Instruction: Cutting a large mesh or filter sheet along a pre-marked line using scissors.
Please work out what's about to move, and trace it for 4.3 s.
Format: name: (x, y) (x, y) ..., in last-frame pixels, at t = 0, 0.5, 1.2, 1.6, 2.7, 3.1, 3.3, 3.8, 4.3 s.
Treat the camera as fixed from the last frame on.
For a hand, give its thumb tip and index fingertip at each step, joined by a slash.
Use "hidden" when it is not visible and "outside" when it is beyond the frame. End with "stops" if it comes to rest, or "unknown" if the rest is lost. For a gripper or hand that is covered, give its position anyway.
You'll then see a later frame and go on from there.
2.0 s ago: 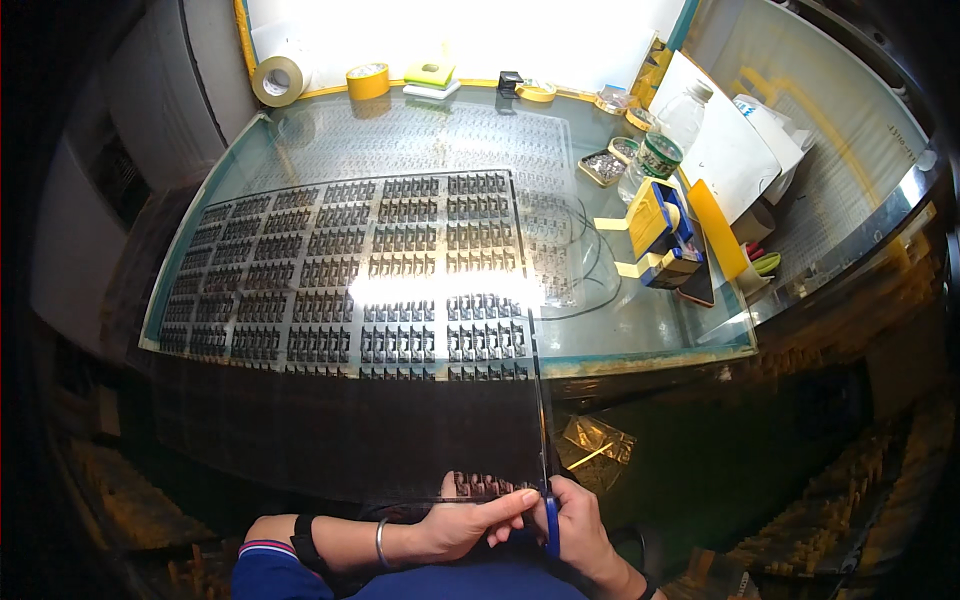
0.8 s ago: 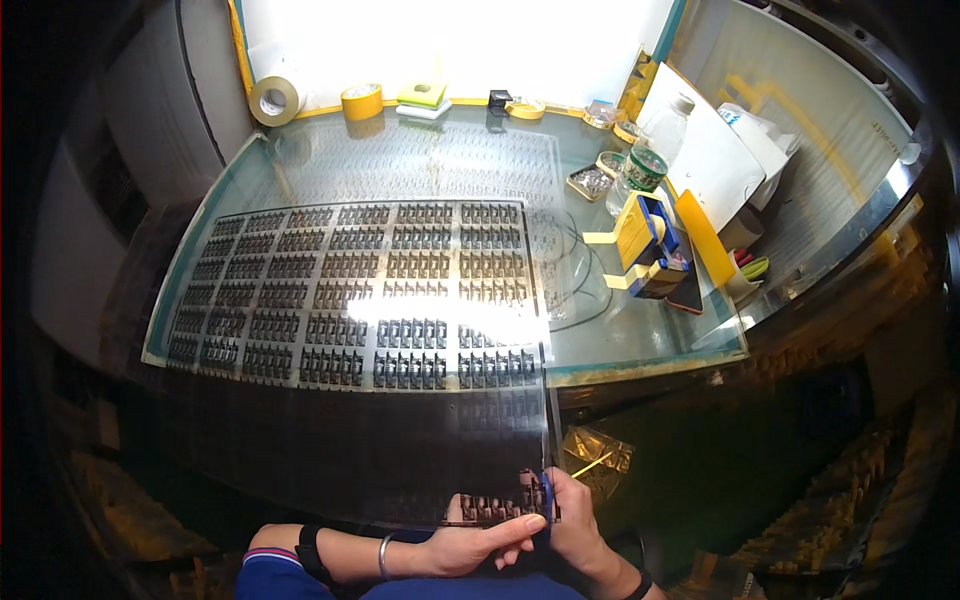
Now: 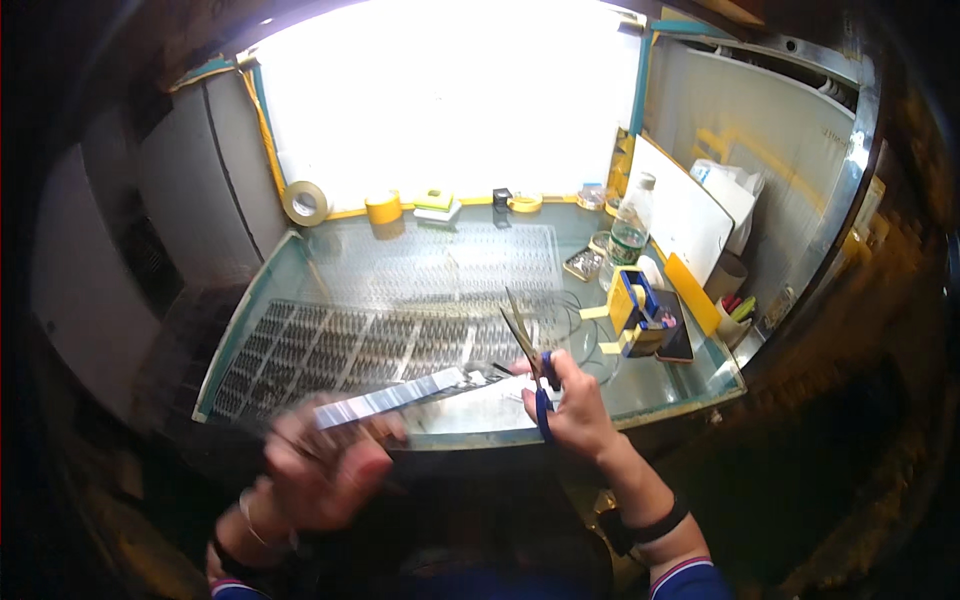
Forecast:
blue-handled scissors: (535, 366) (520, 474) (570, 457) (561, 521) (553, 527) (553, 528) (552, 526) (552, 525) (555, 517)
clear film sheet with black pattern: (367, 367) (338, 347) (374, 363) (384, 364) (379, 372) (376, 381) (376, 388) (376, 400) (383, 413)
left hand: (384, 451)/(384, 431) (437, 244)/(443, 261) (505, 488)/(519, 493) (526, 463)/(535, 464) (529, 484)/(539, 484) (528, 500)/(536, 498) (526, 513)/(536, 511) (528, 534)/(540, 531) (533, 552)/(546, 545)
right hand: (526, 393)/(535, 374) (489, 510)/(497, 506) (544, 474)/(544, 480) (586, 530)/(535, 561) (538, 544)/(538, 562) (536, 542)/(540, 559) (535, 541)/(539, 558) (535, 536)/(535, 555) (541, 527)/(536, 547)

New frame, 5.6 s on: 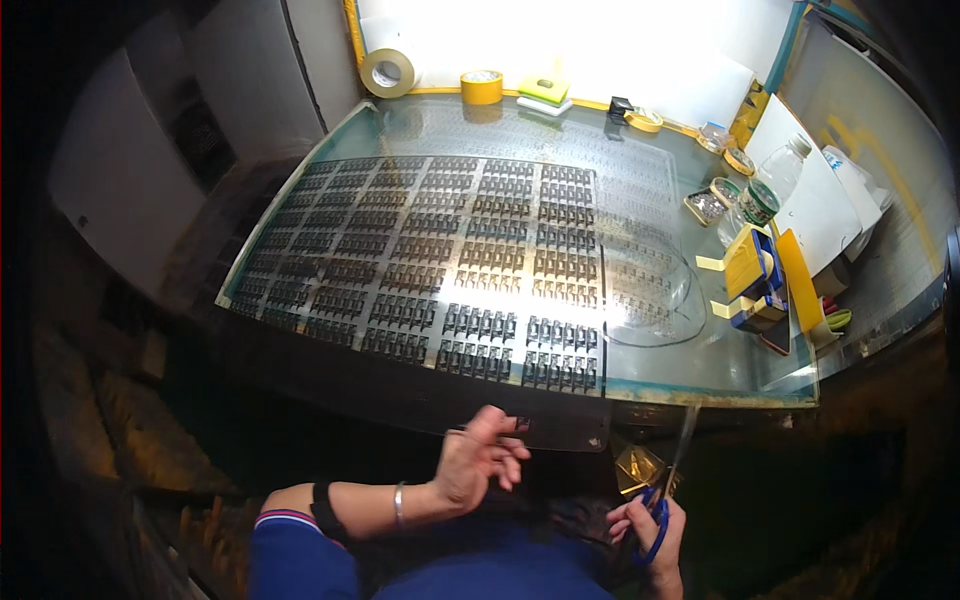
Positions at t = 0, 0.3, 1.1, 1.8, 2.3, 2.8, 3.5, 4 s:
blue-handled scissors: (667, 486) (661, 470) (616, 500) (611, 503) (602, 503) (604, 504) (608, 496) (611, 484)
clear film sheet with black pattern: (420, 285) (417, 285) (450, 273) (452, 278) (451, 290) (455, 298) (458, 315) (463, 323)
left hand: (485, 413)/(524, 431) (419, 391)/(457, 416) (585, 428)/(584, 437) (590, 439)/(584, 446) (597, 457)/(589, 470) (596, 475)/(588, 491) (593, 507)/(586, 522) (595, 526)/(585, 538)
right hand: (634, 503)/(628, 513) (626, 488)/(622, 493) (602, 523)/(596, 528) (589, 520)/(586, 535) (582, 514)/(586, 527) (585, 512)/(586, 524) (588, 511)/(598, 517) (584, 505)/(596, 504)

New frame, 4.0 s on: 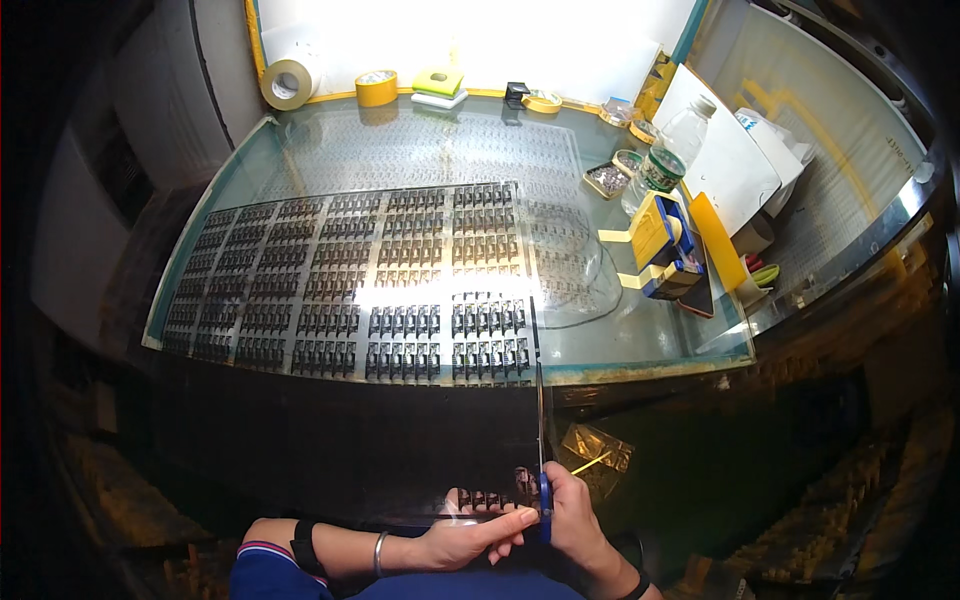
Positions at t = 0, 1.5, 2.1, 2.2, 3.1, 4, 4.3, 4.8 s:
blue-handled scissors: (543, 471) (627, 334) (624, 304) (592, 302) hidden (613, 391) (565, 400) (559, 493)
clear film sheet with black pattern: (360, 333) (366, 282) (436, 193) stops
clear film sheet with black pattern: hidden hidden (124, 277) (124, 277) (121, 259) (337, 275) (357, 279) (348, 283)
left hand: (531, 516)/(526, 529) (174, 354)/(174, 360) (178, 323)/(146, 307) (158, 349)/(136, 335) (116, 313)/(120, 317) (156, 428)/(158, 408) (265, 471)/(247, 413) (510, 423)/(515, 423)
right hand: (520, 496)/(534, 492) (575, 356)/(596, 359) (595, 315)/(615, 302) (580, 321)/(594, 304) (574, 315)/(580, 306) (569, 403)/(581, 402) (528, 415)/(541, 417) (581, 510)/(523, 529)

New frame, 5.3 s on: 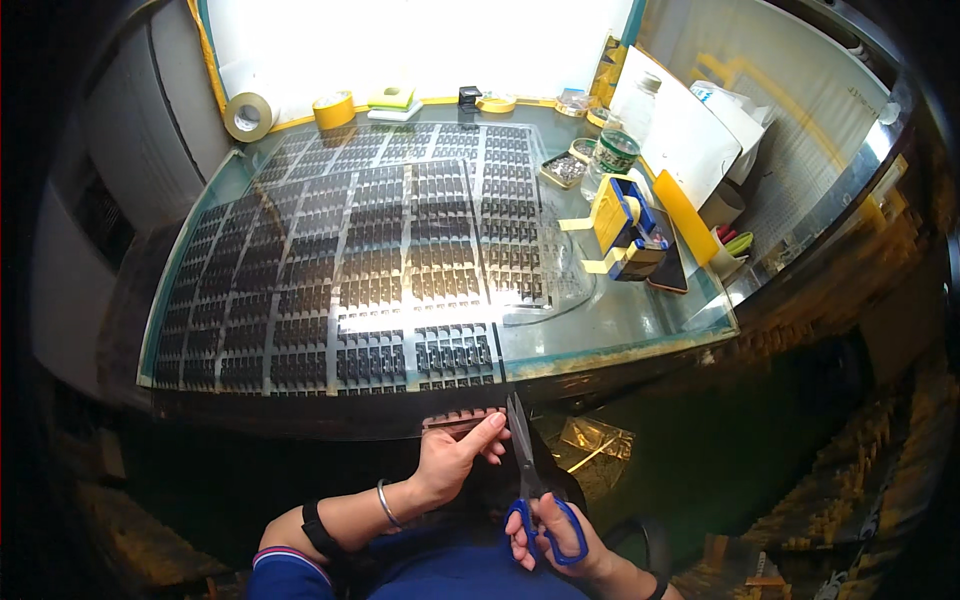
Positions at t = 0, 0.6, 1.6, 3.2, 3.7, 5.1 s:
clear film sheet with black pattern: (322, 292) (321, 299) (321, 329) (306, 313) (302, 316) (310, 325)
left hand: (497, 421)/(505, 416) (504, 432)/(509, 431) (503, 481)/(510, 482) (484, 455)/(491, 455) (464, 433)/(470, 440) (494, 454)/(493, 467)
right hand: (550, 494)/(509, 530) (512, 510)/(511, 527) (510, 504)/(513, 519) (527, 498)/(535, 513) (536, 522)/(539, 530) (506, 508)/(514, 519)

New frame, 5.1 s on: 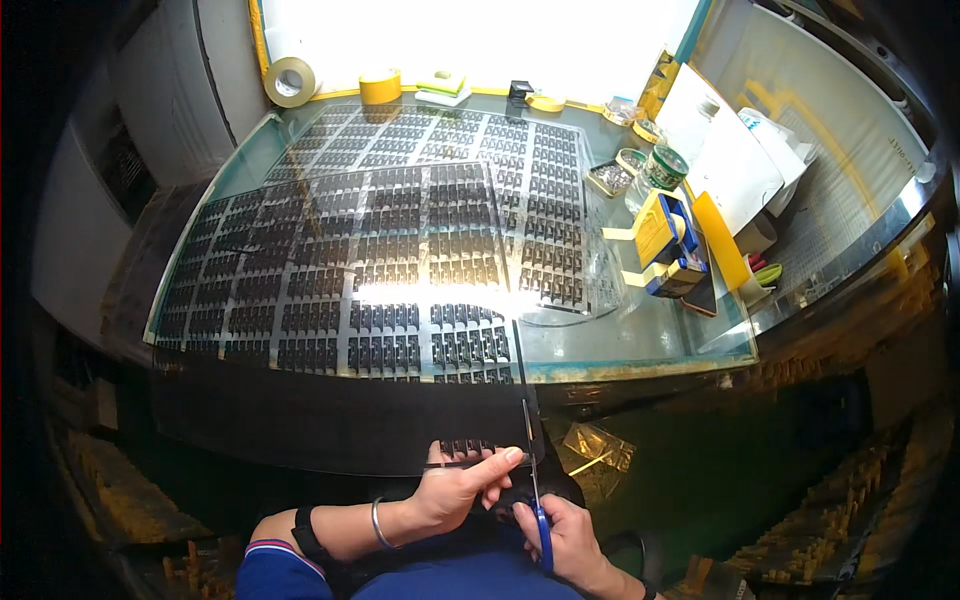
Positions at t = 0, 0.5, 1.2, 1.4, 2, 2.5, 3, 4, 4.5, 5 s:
blue-handled scissors: (537, 495) (544, 490) (551, 480) (552, 472) (545, 476) (551, 303) (463, 418) (537, 487) (546, 479) (539, 485)
clear film sheet with black pattern: (342, 303) (352, 318) (366, 330) (371, 333) (363, 330) (336, 300) (281, 232) (331, 279) (341, 280) (342, 281)
left hand: (515, 454)/(512, 468) (525, 479)/(521, 495) (535, 507)/(529, 521) (538, 513)/(533, 523) (528, 504)/(524, 516) (319, 493)/(319, 481) (392, 83)/(402, 94) (492, 415)/(498, 418) (509, 416)/(518, 418) (517, 421)/(523, 424)
right hand: (517, 509)/(522, 521) (525, 502)/(531, 510) (529, 501)/(542, 501) (531, 492)/(541, 494) (522, 499)/(532, 504) (531, 331)/(542, 298) (429, 460)/(445, 457) (546, 506)/(507, 517) (574, 489)/(520, 531) (522, 503)/(517, 522)

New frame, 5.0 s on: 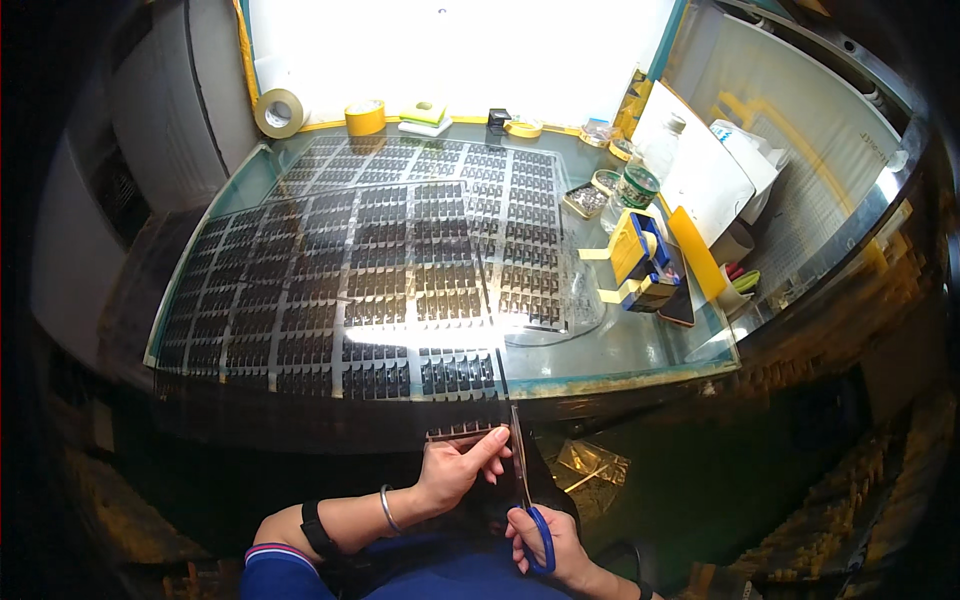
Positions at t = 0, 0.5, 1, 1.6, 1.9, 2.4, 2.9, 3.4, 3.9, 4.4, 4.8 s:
blue-handled scissors: (526, 496) (528, 495) (528, 496) (533, 488) (533, 486) (537, 478) (547, 484) (539, 509) (535, 500) (528, 511) (528, 506)
clear film sheet with black pattern: (333, 307) (331, 318) (330, 332) (340, 347) (343, 351) (348, 353) (334, 326) (323, 318) (328, 317) (332, 321) (334, 328)
left hand: (502, 436)/(508, 439) (501, 451)/(508, 454) (500, 475)/(507, 478) (506, 499)/(516, 513) (506, 506)/(513, 519) (510, 517)/(521, 520) (495, 481)/(500, 491) (474, 445)/(478, 455) (488, 448)/(485, 460) (496, 455)/(495, 465) (500, 464)/(501, 477)
right hand: (511, 514)/(508, 533) (509, 514)/(511, 529) (509, 515)/(513, 530) (515, 505)/(514, 521) (516, 502)/(513, 522) (526, 490)/(516, 514) (524, 502)/(527, 519) (531, 535)/(534, 542) (529, 528)/(534, 544) (513, 525)/(524, 537) (512, 520)/(527, 533)

